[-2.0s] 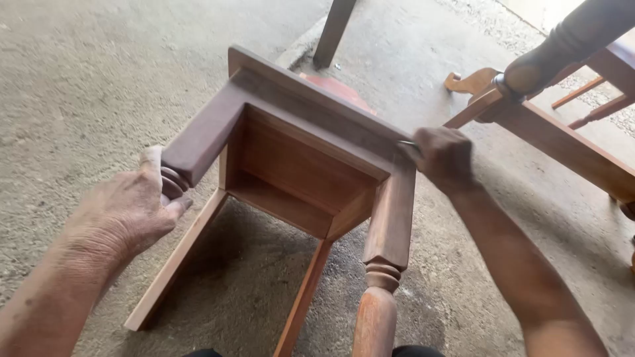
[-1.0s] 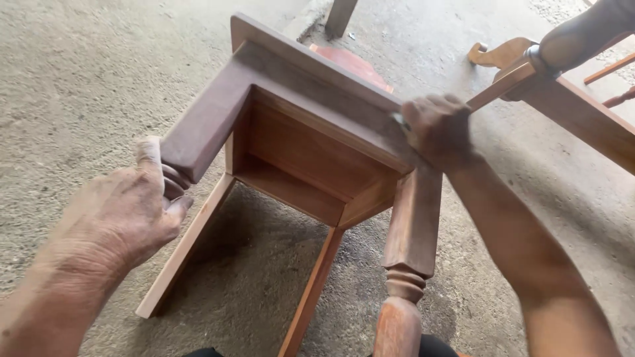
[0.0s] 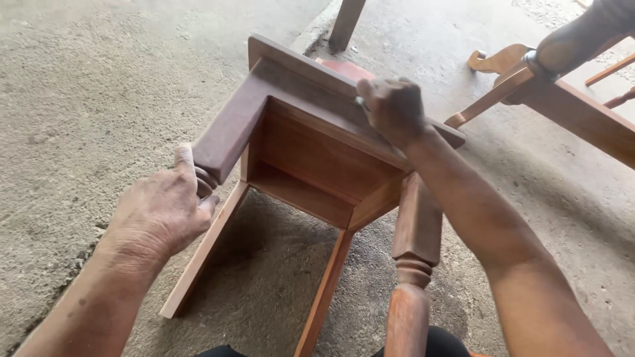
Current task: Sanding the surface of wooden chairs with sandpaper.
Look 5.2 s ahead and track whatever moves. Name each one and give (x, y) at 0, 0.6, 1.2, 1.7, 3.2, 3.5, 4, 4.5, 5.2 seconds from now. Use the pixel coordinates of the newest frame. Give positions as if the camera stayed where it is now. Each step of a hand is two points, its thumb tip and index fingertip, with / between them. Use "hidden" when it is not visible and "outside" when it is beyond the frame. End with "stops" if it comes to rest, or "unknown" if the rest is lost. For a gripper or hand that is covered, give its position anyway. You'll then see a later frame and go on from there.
folded gray sandpaper: (362, 103) (329, 87) (424, 122) (335, 94) (424, 173) (421, 227) outside (410, 313) outside
left hand: (215, 201)/(179, 151) (215, 198)/(179, 158) (208, 197)/(177, 158) (213, 201)/(179, 160) (242, 193)/(199, 161) (244, 194)/(205, 149) (253, 200)/(221, 152) (263, 204)/(235, 190) outside/(322, 290)
right hand: (361, 94)/(372, 98) (342, 74)/(339, 71) (418, 111)/(432, 114) (344, 90)/(343, 93) (432, 194)/(420, 183) (434, 240)/(419, 238) outside (425, 310)/(415, 306) outside

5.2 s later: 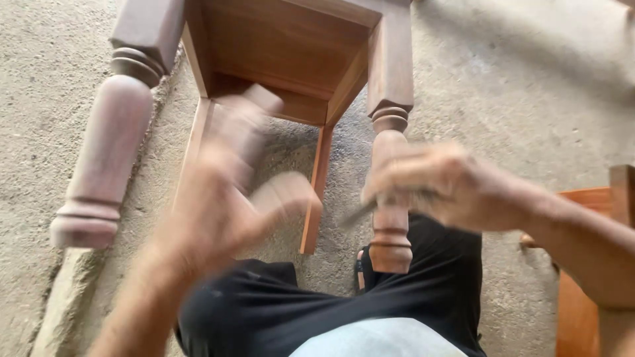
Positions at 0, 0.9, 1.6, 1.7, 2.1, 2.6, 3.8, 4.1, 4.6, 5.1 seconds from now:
folded gray sandpaper: (365, 210) (347, 254) (346, 261) (355, 244) (351, 277) (320, 301) (337, 311) (337, 308) (360, 238) (356, 181)
left hand: (313, 190)/(261, 99) (354, 257)/(351, 260) (358, 267)/(355, 258) (363, 256)/(365, 259) (358, 286)/(333, 260) (314, 306)/(333, 314) (337, 294)/(331, 289) (346, 311)/(328, 293) (367, 248)/(333, 222) (368, 185)/(327, 180)
right hand: (385, 226)/(364, 231) (347, 116)/(348, 106) (357, 127)/(373, 87) (357, 128)/(371, 88) (370, 126)/(389, 90) (371, 137)/(382, 118) (364, 134)/(377, 121) (361, 122)/(384, 87) (354, 125)/(351, 87) (339, 117)/(311, 100)

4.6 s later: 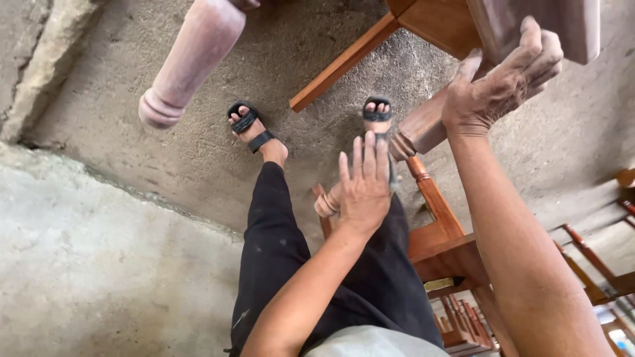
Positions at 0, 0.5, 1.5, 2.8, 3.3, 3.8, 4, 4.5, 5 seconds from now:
folded gray sandpaper: (389, 169) (428, 124) (336, 185) (351, 181) (349, 149) (361, 152) (354, 139) (392, 203) (316, 158)
left hand: (387, 176)/(380, 142) (433, 134)/(406, 103) (338, 189)/(321, 171) (354, 183)/(337, 160) (362, 153)/(339, 140) (369, 154)/(347, 136) (364, 140)/(343, 123) (387, 193)/(387, 183) (301, 164)/(302, 167)
right hand: (478, 64)/(527, 28) (473, 37)/outside outside outside outside outside outside (413, 204)/(364, 172) (334, 169)/(330, 143)

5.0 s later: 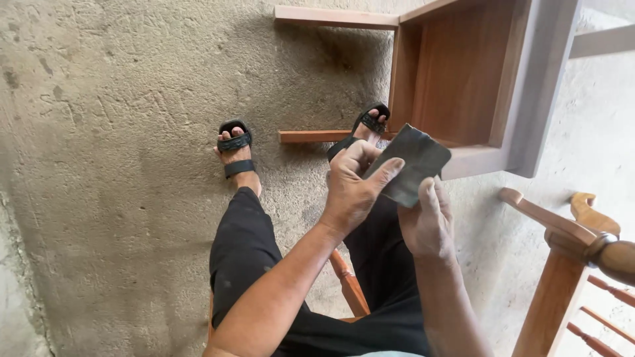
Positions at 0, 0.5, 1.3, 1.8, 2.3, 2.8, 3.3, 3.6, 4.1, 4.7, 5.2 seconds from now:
folded gray sandpaper: (410, 165) (419, 171) (371, 156) (357, 147) (360, 152) (356, 157) (360, 163) (362, 160) (347, 142) (343, 143) (362, 152)
left hand: (399, 161)/(385, 169) (292, 123)/(299, 125) (338, 147)/(340, 140) (338, 151)/(340, 140) (336, 153)/(336, 142) (333, 150)/(336, 138) (333, 152)/(339, 142) (330, 151)/(338, 142) (332, 158)/(337, 145) (330, 149)/(343, 148) (330, 138)/(349, 146)
right hand: (430, 181)/(417, 161) (416, 163)/(417, 155) (356, 155)/(370, 155) (350, 147)/(361, 149) (352, 156)/(362, 153) (347, 161)/(360, 162) (342, 157)/(357, 160) (343, 157)/(359, 161) (342, 146)/(358, 149) (341, 149)/(355, 153) (365, 156)/(370, 156)

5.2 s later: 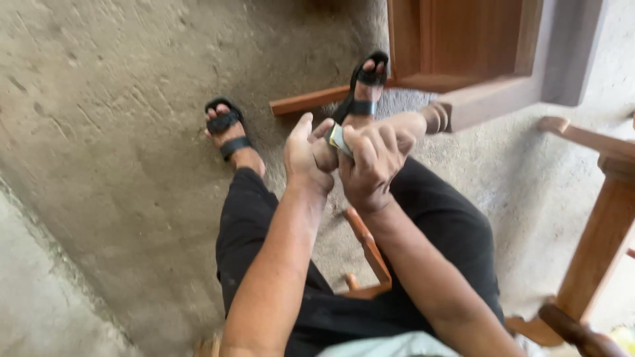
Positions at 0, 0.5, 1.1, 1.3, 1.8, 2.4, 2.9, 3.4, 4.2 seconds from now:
folded gray sandpaper: (339, 140) (341, 151) (338, 147) (401, 114) (344, 134) (381, 100) (308, 112) (300, 161) (391, 139)
left hand: (303, 118)/(327, 125) (298, 126)/(303, 121) (295, 120)/(310, 120) (299, 129)/(300, 119) (299, 126)/(300, 117) (290, 122)/(296, 115) (275, 127)/(290, 115) (276, 121)/(298, 108) (290, 94)/(284, 88)
right hand: (344, 143)/(349, 144) (338, 140)/(348, 150) (377, 113)/(381, 126) (381, 109)/(387, 122) (352, 121)/(364, 139) (378, 109)/(381, 104) (307, 119)/(319, 120) (304, 149)/(309, 156) (382, 137)/(390, 136)

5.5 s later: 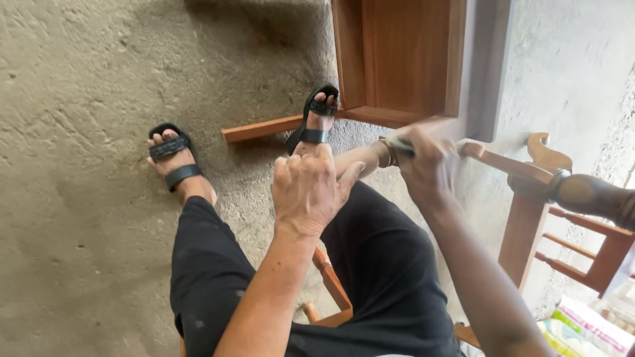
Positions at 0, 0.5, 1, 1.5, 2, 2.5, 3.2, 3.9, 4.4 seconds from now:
folded gray sandpaper: (399, 146) (423, 171) (380, 133) (368, 131) (367, 140) (353, 151) (400, 136) (339, 194) (389, 183)
left hand: (361, 165)/(322, 162) (358, 167)/(322, 163) (360, 174)/(322, 169) (362, 176)/(326, 169) (359, 188)/(328, 168) (359, 199)/(337, 161) (294, 173)/(289, 174) (279, 210)/(285, 207) (282, 212)/(287, 208)
right hand: (393, 137)/(402, 139) (407, 155)/(414, 163) (381, 130)/(385, 138) (367, 137)/(374, 141) (369, 151)/(372, 146) (372, 157)/(372, 154) (384, 148)/(397, 149) (341, 193)/(351, 192) (378, 187)/(388, 192)

